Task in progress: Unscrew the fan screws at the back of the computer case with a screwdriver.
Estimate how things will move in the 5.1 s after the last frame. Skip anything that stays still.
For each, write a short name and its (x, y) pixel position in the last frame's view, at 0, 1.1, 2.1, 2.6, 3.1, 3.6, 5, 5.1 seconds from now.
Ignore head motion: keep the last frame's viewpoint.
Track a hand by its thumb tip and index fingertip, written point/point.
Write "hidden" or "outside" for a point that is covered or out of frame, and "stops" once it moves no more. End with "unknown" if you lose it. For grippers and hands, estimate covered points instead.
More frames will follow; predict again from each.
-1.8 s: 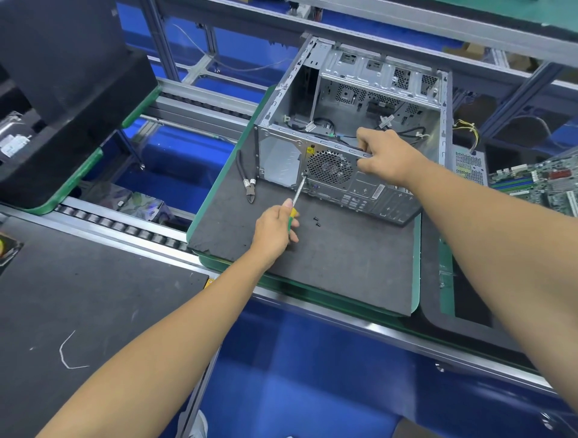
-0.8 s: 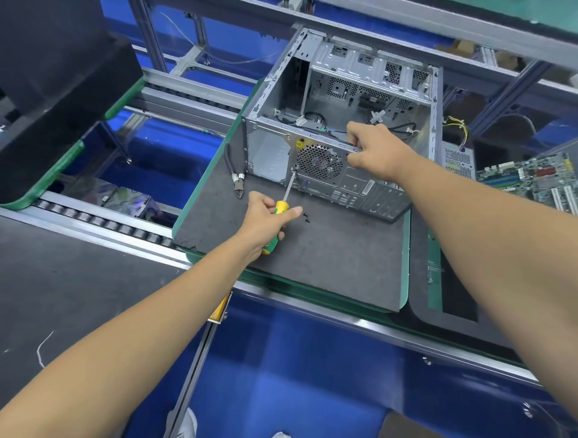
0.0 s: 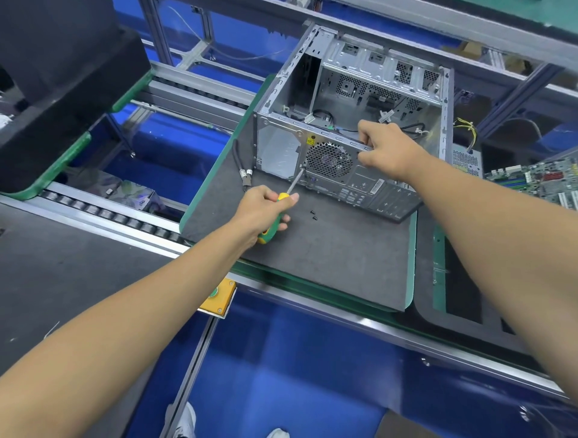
green and yellow screwdriver: (281, 202) (286, 205) (288, 208) (288, 208) (286, 208) (282, 206) (294, 213) (296, 213)
left hand: (296, 194)/(275, 199) (292, 188)/(291, 207) (291, 190)/(294, 209) (295, 192)/(290, 207) (299, 196)/(286, 207) (297, 198)/(280, 202) (296, 183)/(302, 187) (301, 181)/(303, 184)

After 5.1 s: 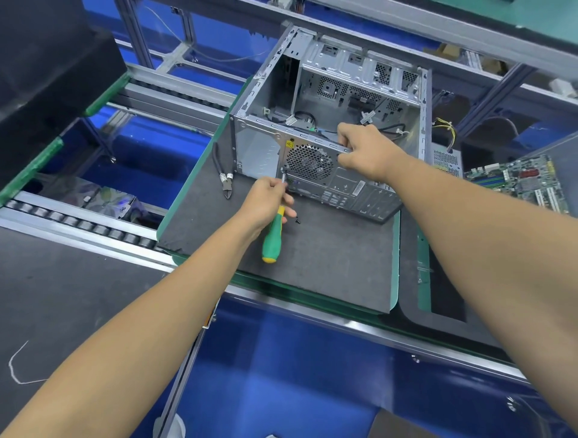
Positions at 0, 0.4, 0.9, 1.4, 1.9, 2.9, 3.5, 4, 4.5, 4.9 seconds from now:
green and yellow screwdriver: (278, 218) (270, 220) (275, 216) (257, 236) (246, 225) (273, 179) (279, 173) (278, 173) (278, 183) (271, 189)
left hand: (282, 184)/(285, 188) (285, 169)/(281, 178) (283, 177)/(288, 181) (291, 195)/(292, 207) (284, 187)/(276, 192) (277, 166)/(283, 138) (281, 168)/(285, 139) (279, 168)/(284, 139) (282, 167)/(287, 144) (288, 165)/(270, 175)

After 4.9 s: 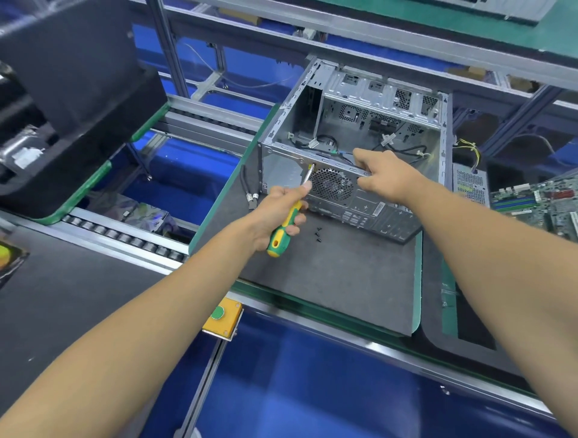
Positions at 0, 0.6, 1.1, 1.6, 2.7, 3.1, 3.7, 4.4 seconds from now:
left hand: (310, 188)/(293, 196) (311, 190)/(300, 199) (319, 192)/(295, 194) (297, 183)/(308, 199) (313, 193)/(291, 199) (295, 180)/(304, 200) (313, 186)/(300, 202) (313, 194)/(284, 197)
right hand: (364, 182)/(370, 172) (362, 183)/(369, 173) (363, 185)/(369, 173) (363, 186)/(368, 174) (364, 180)/(343, 163) stops

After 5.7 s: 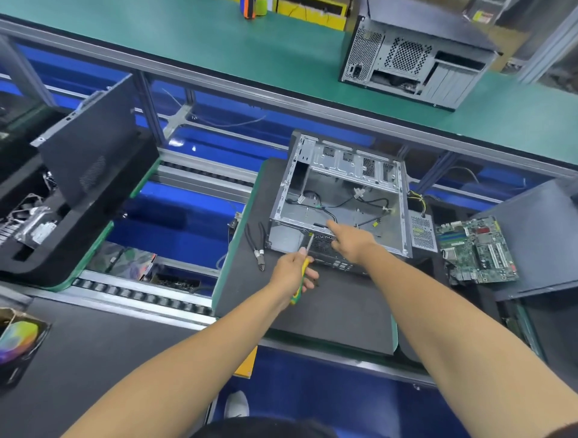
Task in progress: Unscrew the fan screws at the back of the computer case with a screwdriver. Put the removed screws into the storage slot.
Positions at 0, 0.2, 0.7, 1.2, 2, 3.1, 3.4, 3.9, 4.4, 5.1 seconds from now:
green and yellow screwdriver: (303, 267) (303, 267) (304, 271) (306, 271) (304, 273) (307, 276) (305, 277) (303, 280) (291, 280) (275, 281)
left hand: (302, 249)/(310, 262) (318, 260)/(300, 258) (310, 249)/(306, 259) (308, 255)/(311, 260) (319, 251)/(310, 249) (316, 237)/(315, 239) (314, 236)/(314, 243) (311, 239)/(316, 244) (312, 273)/(309, 275) (305, 266)/(303, 260)

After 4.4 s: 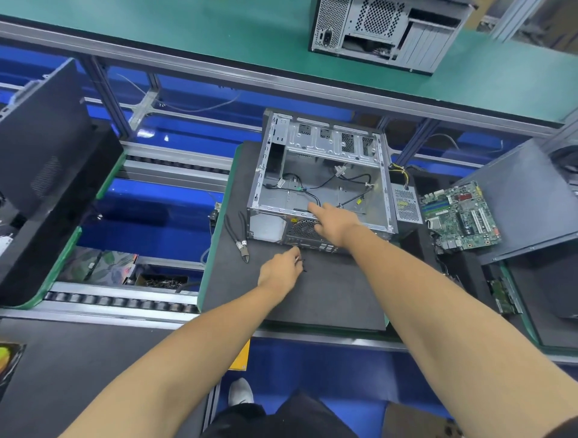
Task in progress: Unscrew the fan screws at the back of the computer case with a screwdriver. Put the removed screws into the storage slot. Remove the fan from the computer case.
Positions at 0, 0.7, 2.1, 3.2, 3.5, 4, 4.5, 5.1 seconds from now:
green and yellow screwdriver: (275, 270) (260, 272) hidden (270, 272) stops
black cooling fan: (307, 225) (307, 225) (307, 225) (305, 212) (305, 211) (308, 206) (337, 183) (371, 157)
left hand: (298, 260)/(294, 261) (290, 253)/(287, 246) (299, 263)/(302, 261) (307, 225)/(304, 243) (290, 169)/(294, 187) (286, 182)/(286, 185) (311, 182)/(297, 199) (332, 205)/(328, 195)
right hand: (318, 223)/(315, 214) (317, 224)/(315, 213) (317, 224)/(316, 215) (312, 221)/(315, 214) (314, 207)/(315, 218) (316, 210)/(320, 216) (353, 194)/(346, 196) (379, 174)/(372, 174)

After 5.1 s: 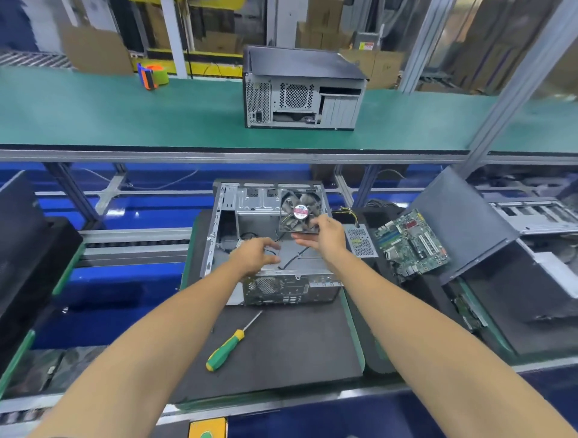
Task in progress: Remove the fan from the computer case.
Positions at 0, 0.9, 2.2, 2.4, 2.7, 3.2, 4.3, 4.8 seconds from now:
black cooling fan: (301, 212) (417, 260) (426, 290) (425, 289) (421, 292) (417, 293) (418, 289) (422, 289)
left hand: (282, 259)/(278, 250) (401, 271)/(393, 272) (413, 308)/(413, 309) (412, 310)/(412, 312) (412, 296)/(411, 296) (372, 302)/(376, 303) (382, 332)/(392, 333) (385, 331)/(376, 325)
right hand: (315, 224)/(308, 225) (433, 262)/(429, 270) (427, 297)/(436, 300) (423, 295)/(435, 300) (420, 298)/(432, 302) (416, 298)/(428, 297) (418, 291)/(421, 280) (401, 307)/(403, 299)

